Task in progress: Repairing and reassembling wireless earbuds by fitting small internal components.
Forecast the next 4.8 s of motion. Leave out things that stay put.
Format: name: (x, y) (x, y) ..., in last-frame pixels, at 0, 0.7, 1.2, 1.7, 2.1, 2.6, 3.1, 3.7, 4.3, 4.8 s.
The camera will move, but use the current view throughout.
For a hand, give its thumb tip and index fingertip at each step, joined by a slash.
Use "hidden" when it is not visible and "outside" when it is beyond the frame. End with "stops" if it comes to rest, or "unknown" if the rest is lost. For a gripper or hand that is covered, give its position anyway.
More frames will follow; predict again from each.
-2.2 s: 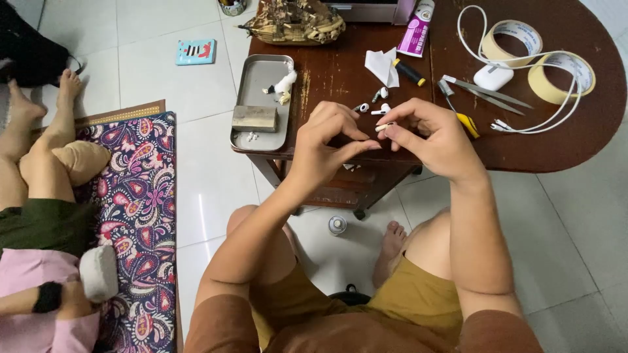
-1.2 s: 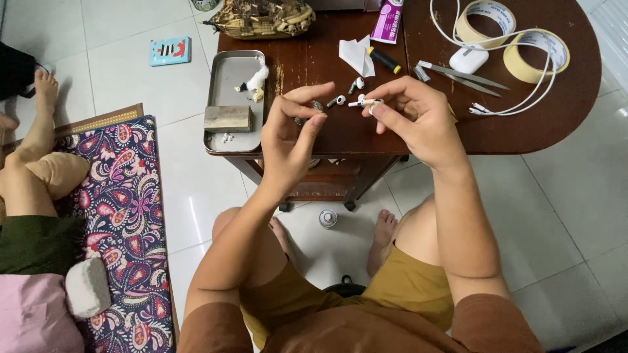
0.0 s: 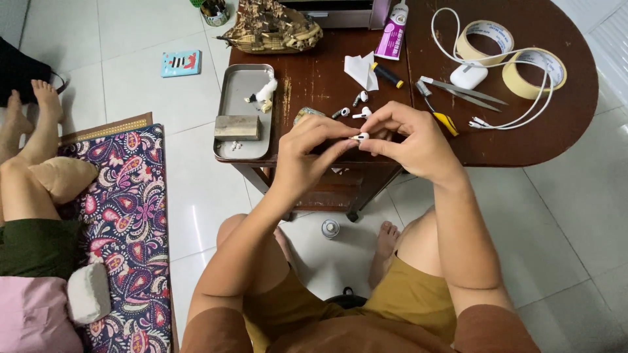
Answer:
white earbud with yellowish stem: (360, 137) (362, 135) (363, 134) (364, 135) (366, 132) (368, 128) stops
left hand: (355, 141)/(356, 132) (356, 142)/(356, 133) (353, 141)/(353, 132) (354, 140)/(357, 130) (352, 138)/(353, 130) (349, 134)/(346, 129) (346, 133)/(345, 129) (340, 125)/(347, 114) (347, 135)/(332, 134) (323, 125)/(327, 147)
right hand: (361, 147)/(363, 128) (363, 144)/(366, 127) (364, 142)/(367, 125) (366, 142)/(367, 126) (367, 139)/(368, 123) stops

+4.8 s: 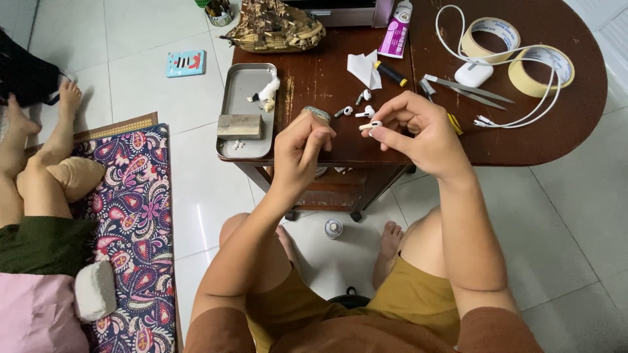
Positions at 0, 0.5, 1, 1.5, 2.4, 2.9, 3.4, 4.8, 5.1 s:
white earbud with yellowish stem: (372, 126) (372, 125) (373, 126) (389, 106) (415, 90) (399, 94) (398, 91) (370, 112) (369, 111)
white earbud: (367, 112) (367, 112) (367, 112) (367, 112) (367, 112) (367, 112) hidden (363, 122) (362, 125)
left hand: (325, 124)/(329, 147) (315, 123)/(322, 136) (282, 129)/(290, 135) (241, 136)/(233, 140) (232, 124)/(228, 116) (371, 119)/(383, 111) (371, 112)/(377, 106) (355, 124)/(363, 114) (358, 128)/(366, 118)
right hand: (371, 134)/(373, 119) (371, 133)/(373, 118) (374, 129)/(380, 121) (390, 107)/(397, 100) (423, 84)/(411, 81) (404, 89)/(401, 80) (402, 88)/(398, 79) (374, 113)/(372, 104) (389, 96)/(386, 83)

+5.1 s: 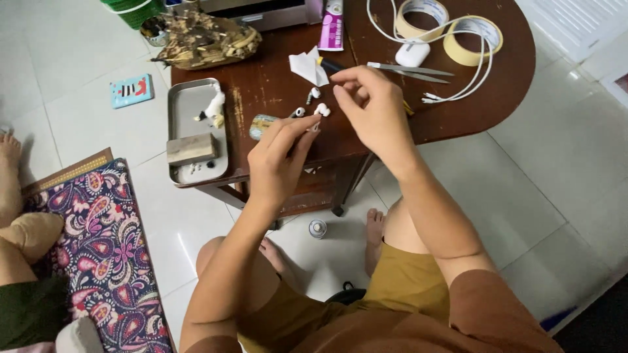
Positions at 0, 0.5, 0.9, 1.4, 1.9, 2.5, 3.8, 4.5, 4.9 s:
white earbud: (316, 126) (314, 126) (308, 127) (269, 138) (303, 208) (326, 256) (352, 178) (319, 164) (325, 163)
white wipe: (308, 66) (301, 65) (300, 49) (386, 224) (335, 228) (322, 220) (321, 223) (349, 168) (330, 166)
left hand: (314, 129)/(319, 118) (313, 133)/(314, 119) (310, 133)/(309, 120) (268, 144)/(255, 139) (249, 207)/(245, 217) (332, 261)/(324, 248) (363, 185)/(355, 167) (326, 175)/(310, 154) (327, 172)/(319, 161)
right hand: (339, 90)/(333, 79) (319, 77)/(315, 69) (324, 40)/(323, 43) (393, 199)/(402, 193) (335, 219)/(335, 222) (314, 220)/(318, 216) (315, 221)/(314, 219) (323, 159)/(326, 146) (321, 171)/(318, 158)

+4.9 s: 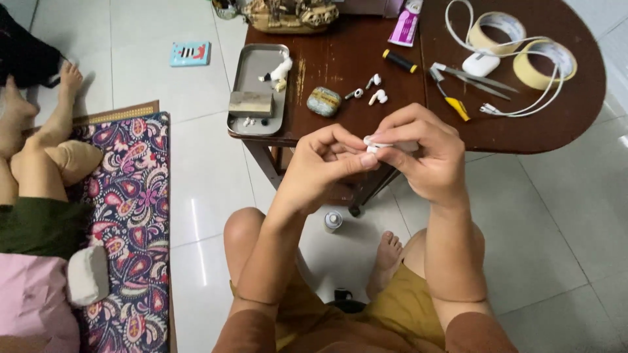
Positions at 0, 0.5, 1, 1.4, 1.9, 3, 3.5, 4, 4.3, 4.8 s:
white earbud: (372, 148) (371, 139) (364, 140) (369, 140) (370, 145) (375, 136) (379, 139) (371, 135) (370, 138) (371, 141)
white wipe: (385, 144) (383, 137) (387, 138) (383, 138) (379, 144) (394, 132) (387, 129) (399, 132) (386, 139) (388, 140)
left hand: (373, 156)/(365, 145) (361, 140)/(359, 132) (363, 142)/(366, 133) (364, 139)/(358, 123) (368, 149)/(358, 127) (374, 141)/(374, 120) (372, 140)/(380, 129) (367, 142)/(370, 120) (372, 148)/(366, 120) (375, 151)/(366, 131)
right hand: (372, 149)/(372, 137) (367, 142)/(372, 128) (365, 151)/(367, 134) (372, 137)/(376, 129) (382, 143)/(375, 136) (396, 126)/(387, 131) (387, 125)/(382, 128) (416, 120)/(398, 123) (383, 134)/(381, 128) (380, 138)/(382, 129)

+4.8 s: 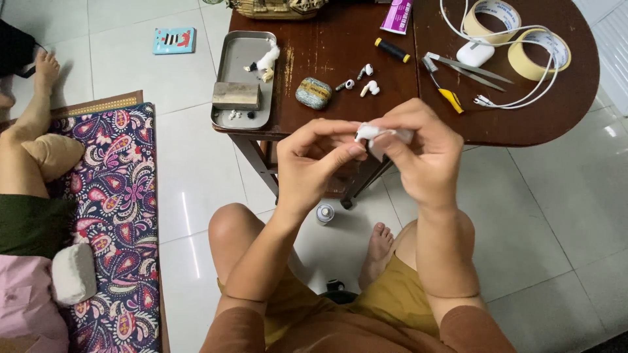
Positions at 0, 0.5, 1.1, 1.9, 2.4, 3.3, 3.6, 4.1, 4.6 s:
white wipe: (380, 135) (374, 138) (371, 131) (372, 138) (380, 135) (370, 124) (372, 124) (338, 212) (339, 210)
left hand: (366, 146)/(357, 126) (369, 149)/(345, 102) (361, 145)/(349, 122) (363, 149)/(349, 112) (366, 148)/(364, 125) (361, 141)/(358, 115) (358, 138)/(353, 101) (288, 120)/(271, 148) unknown
right hand: (371, 133)/(373, 123) (373, 133)/(373, 128) (372, 130)/(353, 130) (368, 139)/(361, 133) (369, 129)/(369, 133) (364, 121)/(372, 125) (370, 115)/(373, 126) (332, 207)/(336, 211) (329, 206)/(334, 208)

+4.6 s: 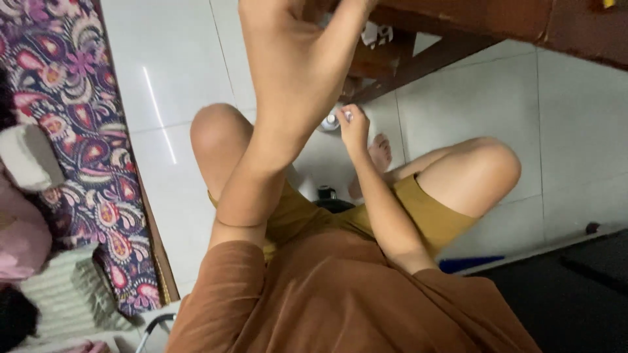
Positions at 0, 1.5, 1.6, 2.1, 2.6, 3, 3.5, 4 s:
white wipe: (347, 116) (335, 105) (335, 105) (336, 105) (507, 57) outside outside outside
right hand: (337, 110)/(341, 113) (328, 109)/(329, 106) (329, 109)/(329, 106) (330, 107)/(330, 105) (471, 70)/(478, 49) outside outside outside

